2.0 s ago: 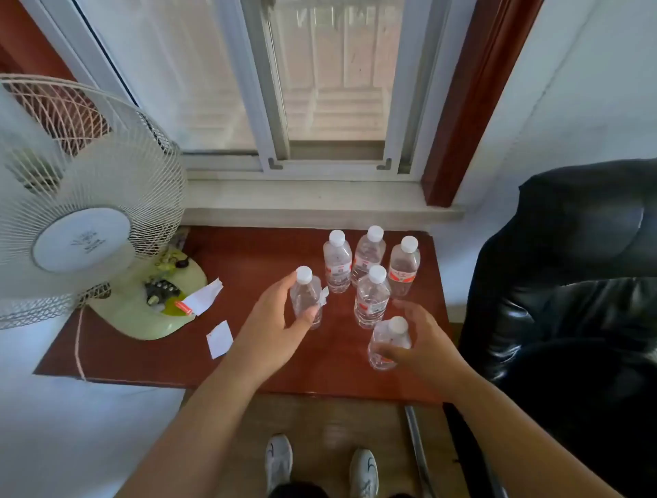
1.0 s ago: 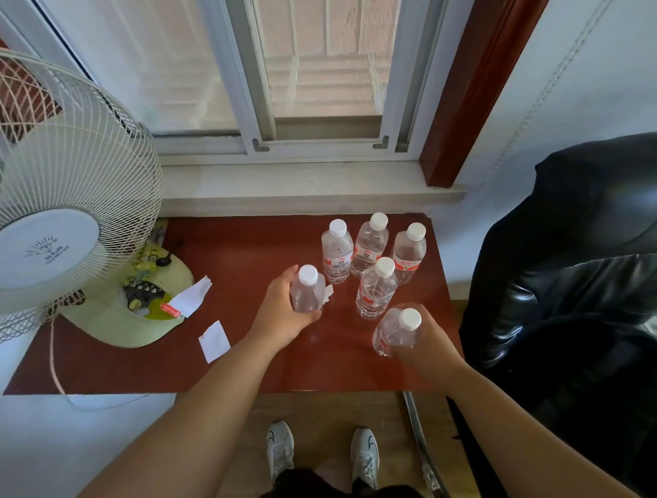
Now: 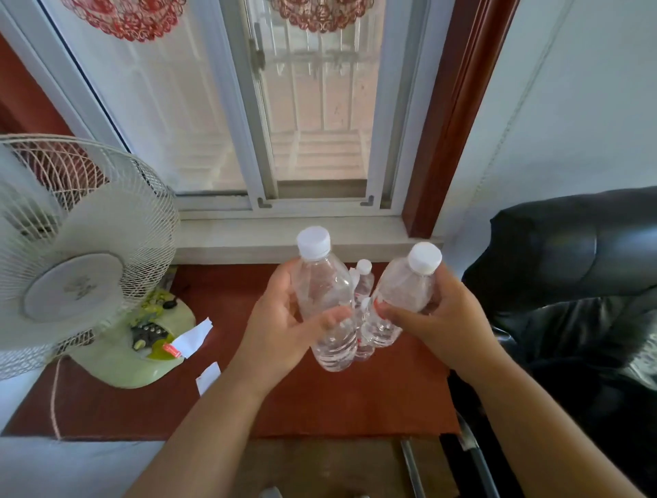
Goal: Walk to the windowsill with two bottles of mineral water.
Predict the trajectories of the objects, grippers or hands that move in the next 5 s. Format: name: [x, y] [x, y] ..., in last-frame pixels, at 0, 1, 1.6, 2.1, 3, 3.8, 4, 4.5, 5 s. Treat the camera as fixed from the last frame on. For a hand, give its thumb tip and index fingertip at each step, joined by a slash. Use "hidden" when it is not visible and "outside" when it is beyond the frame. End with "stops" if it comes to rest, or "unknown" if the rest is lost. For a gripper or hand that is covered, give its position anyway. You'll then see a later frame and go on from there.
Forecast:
clear water bottle with white cap and torn label: [325, 303] [290, 285] [381, 369] outside hidden hidden hidden hidden hidden
clear water bottle with white cap and red label: [402, 294] [396, 307] [495, 489] outside hidden hidden hidden hidden hidden
left hand: [351, 311]/[320, 261] [319, 306]/[303, 240] [398, 413]/[412, 323] outside unknown
right hand: [379, 310]/[407, 263] [364, 318]/[417, 263] [440, 472]/[537, 457] unknown

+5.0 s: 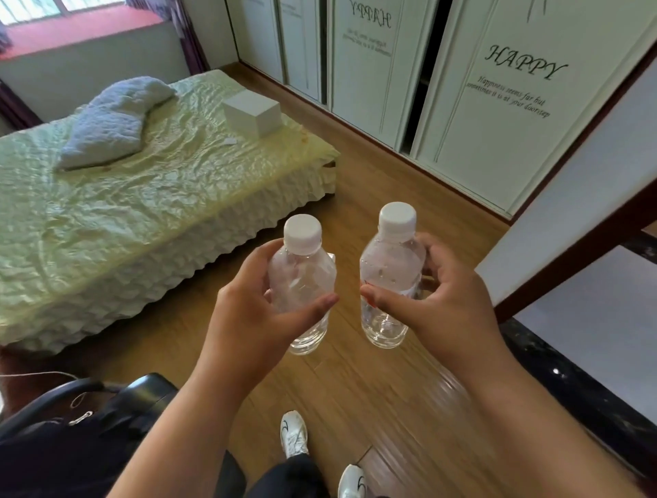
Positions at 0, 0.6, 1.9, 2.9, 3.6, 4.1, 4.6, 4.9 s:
clear water bottle with white cap and torn label: [303, 285] [272, 169] [338, 68] [327, 20] [347, 5] outside outside outside
clear water bottle with white cap and red label: [390, 275] [340, 171] [388, 66] [363, 26] [378, 4] outside outside outside
left hand: [340, 306]/[301, 241] [296, 182]/[274, 139] [357, 75]/[337, 50] [338, 27]/[330, 4] [358, 10]/outside outside outside outside
right hand: [370, 295]/[394, 240] [319, 180]/[351, 145] [374, 69]/[393, 53] [352, 29]/[372, 14] [368, 6]/outside outside outside outside

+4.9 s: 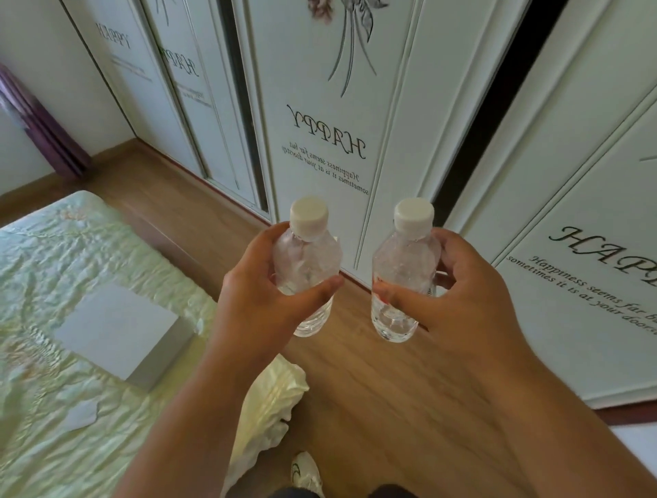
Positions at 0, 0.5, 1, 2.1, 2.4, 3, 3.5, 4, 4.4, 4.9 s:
clear water bottle with white cap and torn label: [307, 268] [280, 208] [312, 145] [229, 84] [197, 85] [177, 49] [160, 41] [102, 15] [75, 20] outside
clear water bottle with white cap and red label: [404, 270] [356, 190] [366, 126] [272, 75] [240, 73] [207, 38] [191, 32] [140, 15] [118, 21] outside
left hand: [343, 286]/[298, 221] [311, 216]/[271, 175] [341, 145]/[296, 122] [252, 87]/[217, 64] [220, 85]/[185, 69] [197, 47]/[162, 38] [179, 39]/[146, 30] [122, 15]/[89, 1] [96, 23]/[65, 8] outside
right hand: [380, 289]/[413, 231] [342, 204]/[358, 165] [357, 136]/[357, 109] [264, 83]/[268, 63] [233, 79]/[236, 62] [203, 40]/[199, 29] [187, 33]/[183, 24] [135, 19]/[136, 5] [112, 26]/[113, 14] outside

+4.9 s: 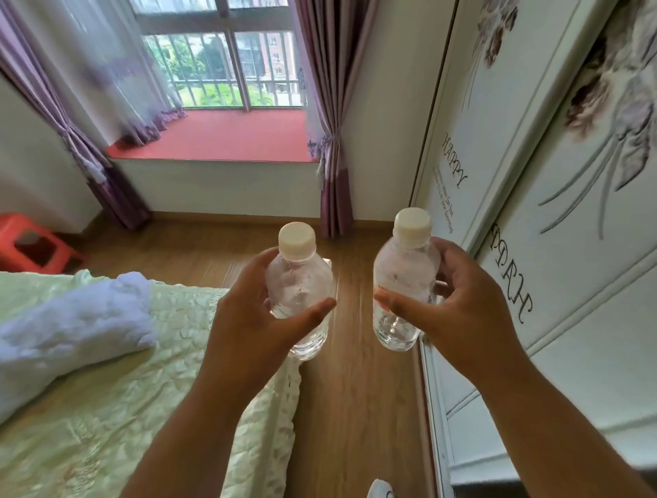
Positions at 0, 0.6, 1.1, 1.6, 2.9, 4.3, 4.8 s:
clear water bottle with white cap and torn label: [300, 292] [333, 240] [303, 160] [274, 149] [288, 101] [164, 93] [160, 76]
clear water bottle with white cap and red label: [403, 280] [412, 235] [357, 162] [323, 145] [321, 97] [184, 79] [178, 72]
left hand: [336, 310]/[295, 247] [361, 253]/[331, 211] [321, 170]/[303, 138] [290, 157]/[275, 132] [303, 101]/[283, 93] [176, 90]/[149, 85] [171, 75]/[149, 70]
right hand: [388, 297]/[410, 242] [397, 246]/[415, 209] [342, 167]/[367, 147] [309, 150]/[329, 133] [316, 100]/[320, 89] [183, 85]/[176, 73] [178, 77]/[169, 68]

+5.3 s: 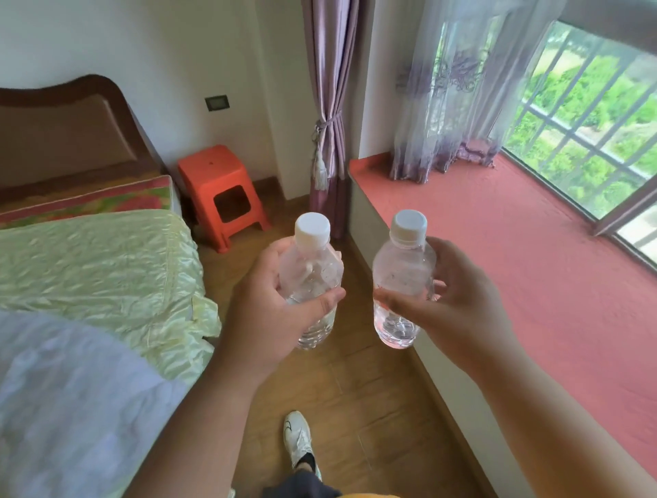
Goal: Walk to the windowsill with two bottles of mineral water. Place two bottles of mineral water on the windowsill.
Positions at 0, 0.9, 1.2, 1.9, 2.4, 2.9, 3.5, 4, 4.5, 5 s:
clear water bottle with white cap and torn label: [311, 281] [308, 107] [349, 67] [441, 38] [461, 38] [478, 75] [478, 124] [484, 145] [484, 152] [484, 144]
clear water bottle with white cap and red label: [402, 279] [366, 127] [394, 85] [476, 65] [482, 61] [495, 100] [496, 143] [496, 156] stops
left hand: [345, 295]/[310, 242] [328, 142]/[316, 108] [361, 101]/[349, 69] [446, 71]/[444, 49] [461, 68]/[473, 51] [474, 101]/[488, 87] [468, 140]/[478, 135] [475, 155]/[489, 152] [475, 163]/[488, 160] [477, 153]/[485, 143]
right hand: [379, 302]/[403, 246] [351, 144]/[372, 114] [378, 98]/[399, 72] [459, 78]/[487, 63] [467, 74]/[495, 64] [480, 109]/[508, 103] [489, 149]/[496, 147] [497, 159]/[498, 164] [488, 165]/[491, 168] [492, 158]/[513, 163]

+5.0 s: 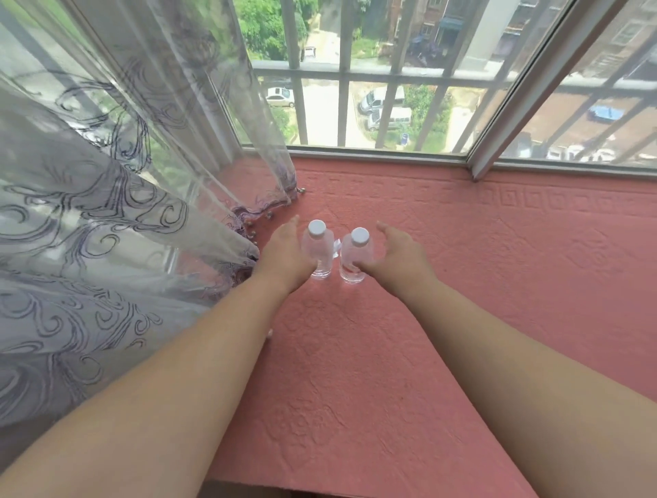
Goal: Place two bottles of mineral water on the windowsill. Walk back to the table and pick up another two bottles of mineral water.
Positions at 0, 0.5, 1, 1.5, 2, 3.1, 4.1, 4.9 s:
left hand: [314, 260]/[296, 220] [430, 246]/[372, 197] unknown
right hand: [355, 262]/[379, 226] [561, 258]/[580, 183] unknown

